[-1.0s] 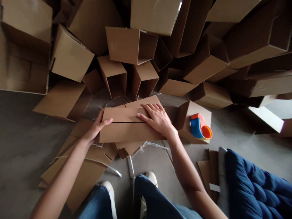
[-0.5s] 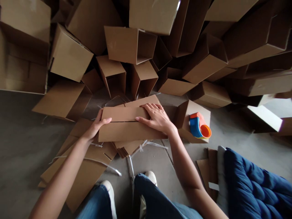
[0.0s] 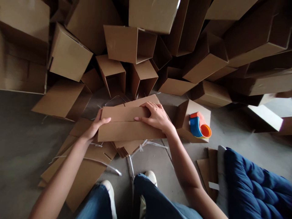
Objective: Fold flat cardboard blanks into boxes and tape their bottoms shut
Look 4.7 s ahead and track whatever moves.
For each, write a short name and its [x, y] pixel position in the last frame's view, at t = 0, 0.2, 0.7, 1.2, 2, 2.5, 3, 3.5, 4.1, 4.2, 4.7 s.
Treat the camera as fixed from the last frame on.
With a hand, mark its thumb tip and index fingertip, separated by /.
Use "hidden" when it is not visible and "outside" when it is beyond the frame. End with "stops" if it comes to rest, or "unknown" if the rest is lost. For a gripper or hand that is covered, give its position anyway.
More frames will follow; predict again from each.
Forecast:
left hand: [112, 117]/[110, 112] [112, 117]/[110, 112] [113, 118]/[109, 113] [112, 117]/[109, 113] [110, 117]/[109, 112] [109, 116]/[109, 112] [110, 116]/[109, 113] [109, 116]/[110, 110] [109, 114]/[110, 112] [107, 108]/[107, 109] [132, 101]/[129, 107]
right hand: [135, 117]/[141, 110] [135, 118]/[141, 110] [135, 117]/[141, 111] [137, 112]/[141, 110] [139, 110]/[140, 111] [139, 110]/[140, 111] [139, 110]/[140, 110] [140, 112]/[137, 111] [135, 115]/[141, 119] stops

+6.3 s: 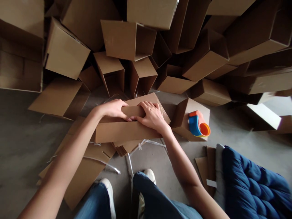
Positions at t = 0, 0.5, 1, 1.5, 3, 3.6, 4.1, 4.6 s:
blue and orange tape dispenser: [198, 125] [198, 125] [198, 125] [198, 125] [198, 125] [199, 123] [186, 95] [130, 112]
left hand: [133, 121]/[132, 113] [131, 120]/[131, 111] [130, 124]/[132, 112] [131, 126]/[132, 110] [129, 124]/[132, 107] [130, 126]/[133, 108] [130, 126]/[132, 109] [127, 121]/[132, 111]
right hand: [132, 114]/[138, 109] [132, 111]/[137, 109] [133, 124]/[135, 107] [132, 124]/[135, 108] [155, 113]/[152, 104] [193, 123]/[200, 124] [195, 98]/[191, 105] [138, 98]/[146, 112]

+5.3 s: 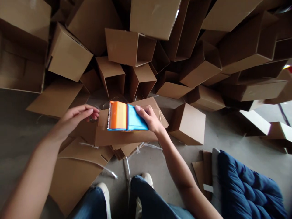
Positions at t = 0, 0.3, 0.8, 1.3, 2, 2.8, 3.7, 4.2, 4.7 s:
blue and orange tape dispenser: [127, 117] [116, 117] [105, 122] [103, 122] [102, 123] [102, 124] [101, 124] [105, 121] [104, 123]
left hand: [95, 111]/[98, 111] [93, 111]/[92, 119] [83, 115]/[82, 119] [83, 124]/[82, 135] [86, 124]/[85, 130] [94, 128]/[85, 130] [89, 125]/[87, 127] [89, 121]/[86, 123] [90, 120]/[82, 124]
right hand: [131, 105]/[146, 116] [116, 103]/[137, 111] [106, 108]/[131, 114] [106, 107]/[125, 120] [104, 109]/[119, 123] [102, 109]/[118, 124] [106, 118]/[121, 124] [115, 111]/[127, 122] [117, 114]/[128, 123]

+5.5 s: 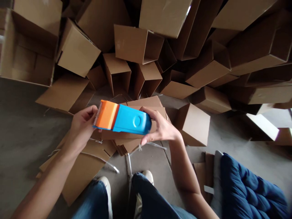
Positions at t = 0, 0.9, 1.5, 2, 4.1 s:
blue and orange tape dispenser: [122, 119] [130, 133] [136, 132] [153, 143] [157, 146]
left hand: [108, 111]/[97, 122] [98, 115]/[100, 133] [100, 116]/[109, 123] [108, 122]/[125, 121] [132, 126]/[130, 130]
right hand: [135, 145]/[140, 121] [143, 145]/[144, 127] [146, 143]/[147, 128] [153, 149]/[157, 134] [154, 150]/[158, 136]

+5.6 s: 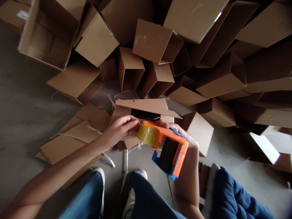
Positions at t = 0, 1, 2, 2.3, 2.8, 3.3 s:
left hand: [142, 120]/[140, 125] [146, 120]/[137, 129] [139, 116]/[137, 130] [143, 123]/[137, 131] [140, 125]/[137, 131] [137, 124]/[135, 131]
right hand: [163, 152]/[168, 138] [162, 151]/[167, 137] [163, 149]/[167, 137] [163, 148]/[167, 137] [162, 150]/[165, 137] [159, 155]/[161, 138]

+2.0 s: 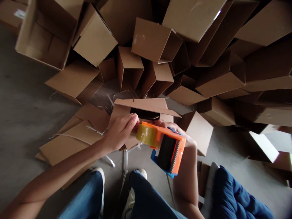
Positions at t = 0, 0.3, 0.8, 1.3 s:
left hand: [138, 115]/[136, 129] [141, 122]/[136, 131] [138, 124]/[135, 131] [136, 124]/[134, 131]
right hand: [162, 149]/[166, 137] [162, 148]/[166, 136] [161, 149]/[164, 136] [158, 155]/[160, 137]

